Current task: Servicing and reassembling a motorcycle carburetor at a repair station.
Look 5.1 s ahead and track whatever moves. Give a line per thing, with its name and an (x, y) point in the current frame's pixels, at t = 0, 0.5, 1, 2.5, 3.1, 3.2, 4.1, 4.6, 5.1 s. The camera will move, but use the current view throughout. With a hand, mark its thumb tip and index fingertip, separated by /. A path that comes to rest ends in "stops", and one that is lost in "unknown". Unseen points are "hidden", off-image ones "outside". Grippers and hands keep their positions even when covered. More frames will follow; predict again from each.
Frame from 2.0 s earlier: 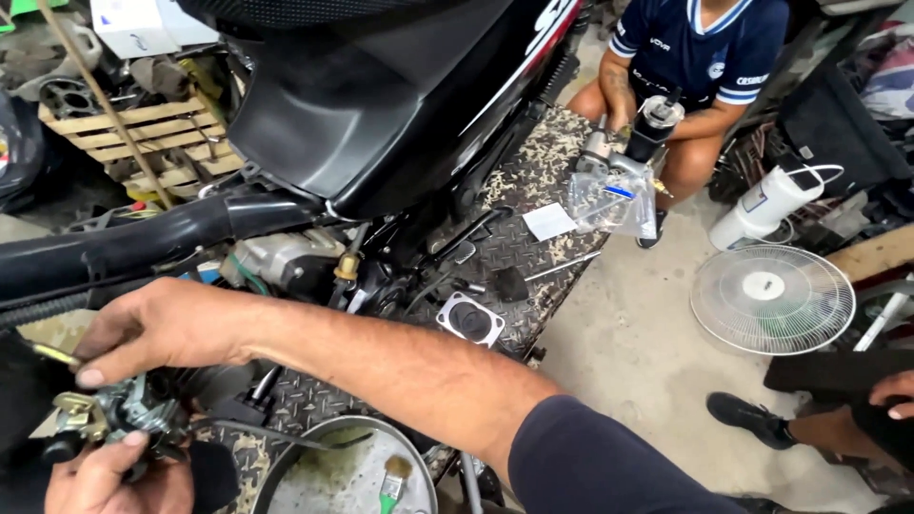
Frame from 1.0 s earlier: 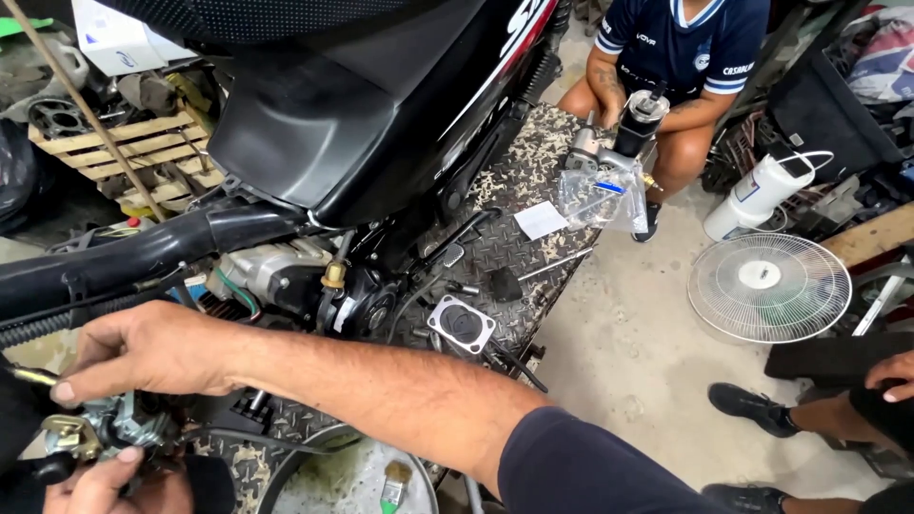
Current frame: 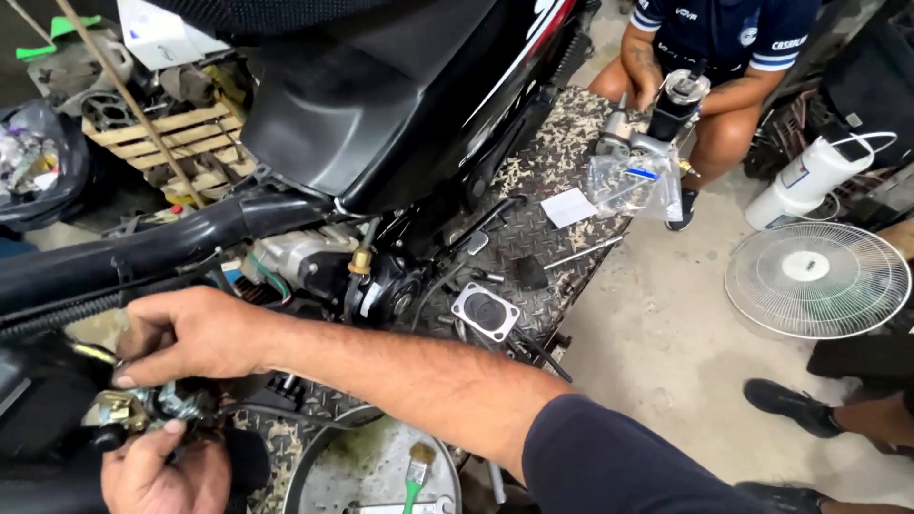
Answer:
metal carburetor: (157, 408) (157, 397) (139, 405) (154, 397) (138, 404) (135, 406) (133, 404) (156, 390) (163, 386)
left hand: (173, 420)/(130, 378) (179, 405)/(129, 388) (181, 419)/(113, 406) (192, 417)/(141, 382) (177, 425)/(122, 389) (176, 427)/(122, 389) (179, 419)/(130, 380) (162, 418)/(143, 389) (173, 408)/(155, 392)
right hand: (122, 383)/(130, 364) (153, 356)/(153, 334) (128, 363)/(127, 337) (158, 371)/(145, 338) (142, 375)/(139, 346) (134, 376)/(137, 349) (133, 386)/(135, 364) (164, 333)/(158, 322) (140, 349)/(153, 327)

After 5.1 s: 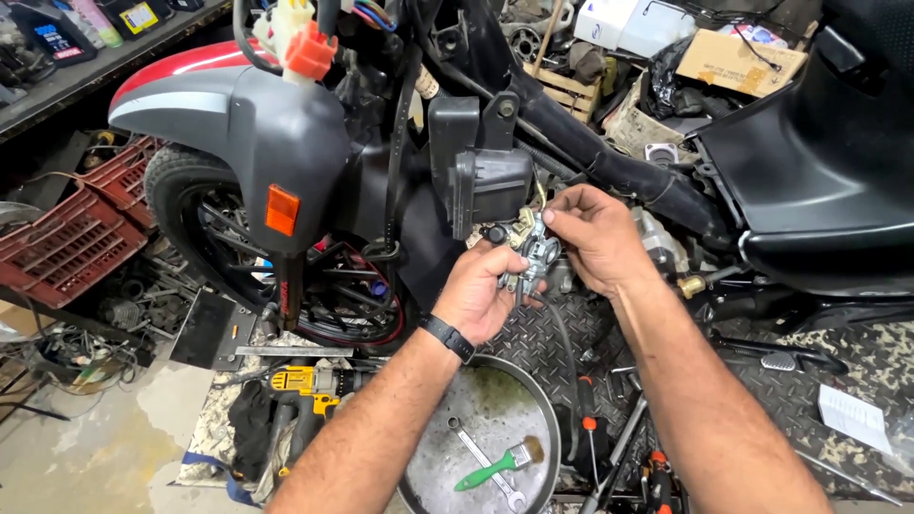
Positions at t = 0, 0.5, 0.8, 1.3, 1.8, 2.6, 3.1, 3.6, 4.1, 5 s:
left hand: (529, 264)/(520, 245) (526, 264)/(517, 243) (527, 263)/(520, 240) (528, 261)/(522, 231) (529, 262)/(523, 232) (532, 268)/(517, 239) (535, 270)/(519, 230) (539, 274)/(515, 230) (539, 273)/(515, 226) (534, 275)/(509, 234)
right hand: (542, 214)/(552, 207) (533, 220)/(530, 204) (539, 218)/(530, 206) (540, 217)/(527, 205) (539, 217)/(531, 204) (526, 213)/(550, 217) (525, 218)/(547, 199) (517, 223)/(528, 196) (516, 227)/(532, 206) (516, 231)/(526, 211)

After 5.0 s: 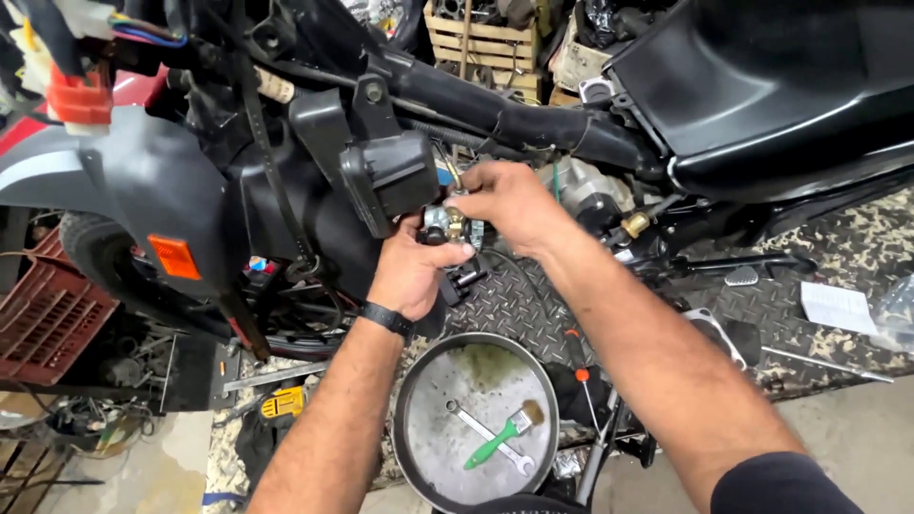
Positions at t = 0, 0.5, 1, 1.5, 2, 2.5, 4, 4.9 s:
left hand: (477, 249)/(445, 213) (473, 248)/(444, 214) (474, 254)/(454, 220) (464, 255)/(453, 228) (449, 249)/(441, 233) (459, 242)/(443, 224) (459, 248)/(449, 225) (474, 246)/(450, 215)
right hand: (446, 210)/(454, 186) (441, 200)/(446, 174) (449, 171)/(452, 152) (434, 194)/(427, 136) (432, 189)/(427, 129) (456, 203)/(451, 183) (552, 288)/(549, 274) (493, 225)/(508, 218)

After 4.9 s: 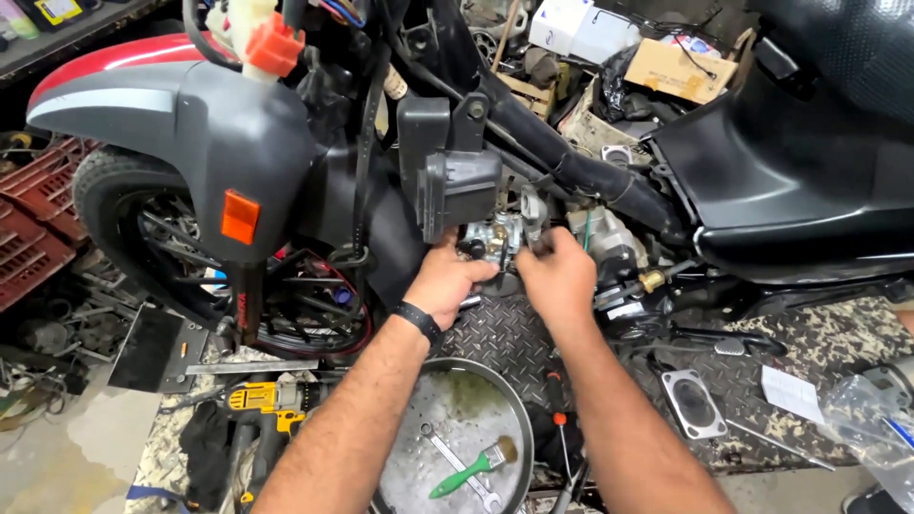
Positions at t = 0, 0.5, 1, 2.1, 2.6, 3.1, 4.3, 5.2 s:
metal carburetor: (490, 240) (514, 239) (512, 234) (511, 224) (509, 223) (506, 224) (506, 220) (497, 210)
left hand: (504, 270)/(483, 237) (490, 266)/(491, 232) (460, 229)/(457, 217) (458, 209)/(453, 205) (456, 218)/(445, 210) (464, 222)/(456, 212) (491, 246)/(486, 232) (477, 250)/(471, 245)
right hand: (523, 254)/(537, 251) (485, 273)/(521, 245) (485, 261)/(528, 234) (468, 245)/(520, 237) (469, 246)/(521, 224) (466, 250)/(514, 230) (473, 260)/(501, 236) (464, 228)/(510, 204)

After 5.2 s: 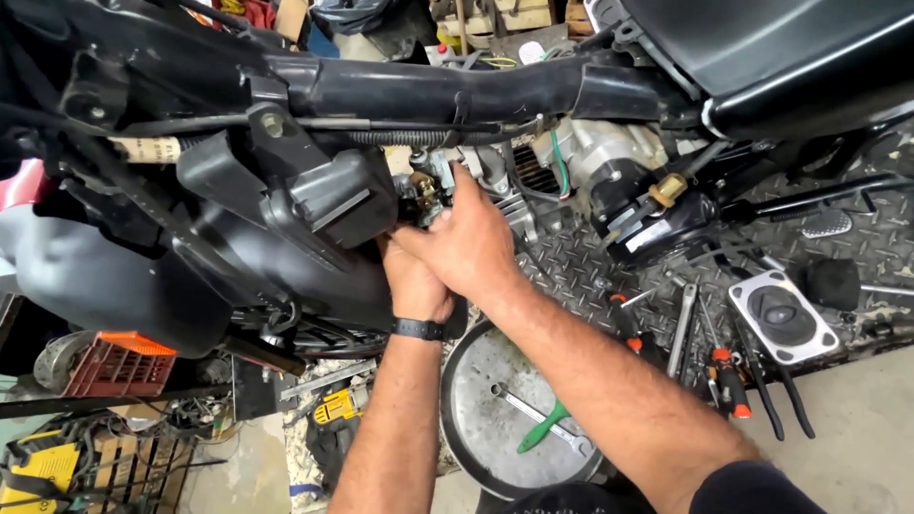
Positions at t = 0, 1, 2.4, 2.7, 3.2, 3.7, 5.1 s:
metal carburetor: (426, 190) (426, 190) (420, 251) hidden hidden hidden hidden
small carburetor spacer gasket: hidden hidden (688, 443) (620, 472) (585, 498) (532, 513) (513, 497)
black pliers: (774, 385) (774, 385) (774, 385) (774, 385) (774, 385) (774, 385) (851, 363)
left hand: (445, 226)/(441, 220) (453, 227)/(421, 222) (502, 441)/(474, 403) (551, 477)/(538, 446) (573, 493)/(567, 472) outside/(526, 499) (529, 507)/(516, 470)
right hand: (392, 232)/(452, 164) (409, 237)/(442, 165) (723, 482)/(653, 415) (635, 485)/(604, 445) outside/(598, 472) outside (850, 396)/(900, 356)

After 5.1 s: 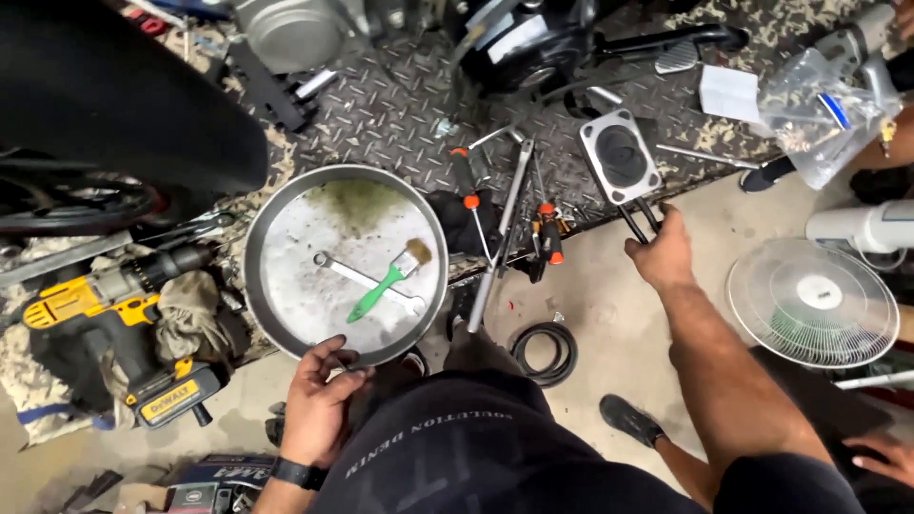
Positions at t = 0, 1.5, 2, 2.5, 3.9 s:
round metal pan: (346, 266) (357, 309) (386, 373) (405, 390) (321, 419)
green-handled brush: (388, 281) (388, 281) (388, 281) (427, 422) (418, 221)
silver combination wrench: (370, 284) (370, 284) (370, 284) (415, 396) (410, 246)
black pliers: (636, 214) (620, 196) stops
left hand: (358, 374)/(343, 341) (330, 410)/(325, 402) (365, 475)/(356, 461) (380, 492)/(370, 486) outside
right hand: (628, 242)/(664, 208) (414, 388)/(419, 382) (449, 462)/(454, 454) (446, 456)/(425, 420) (375, 286)/(388, 280)

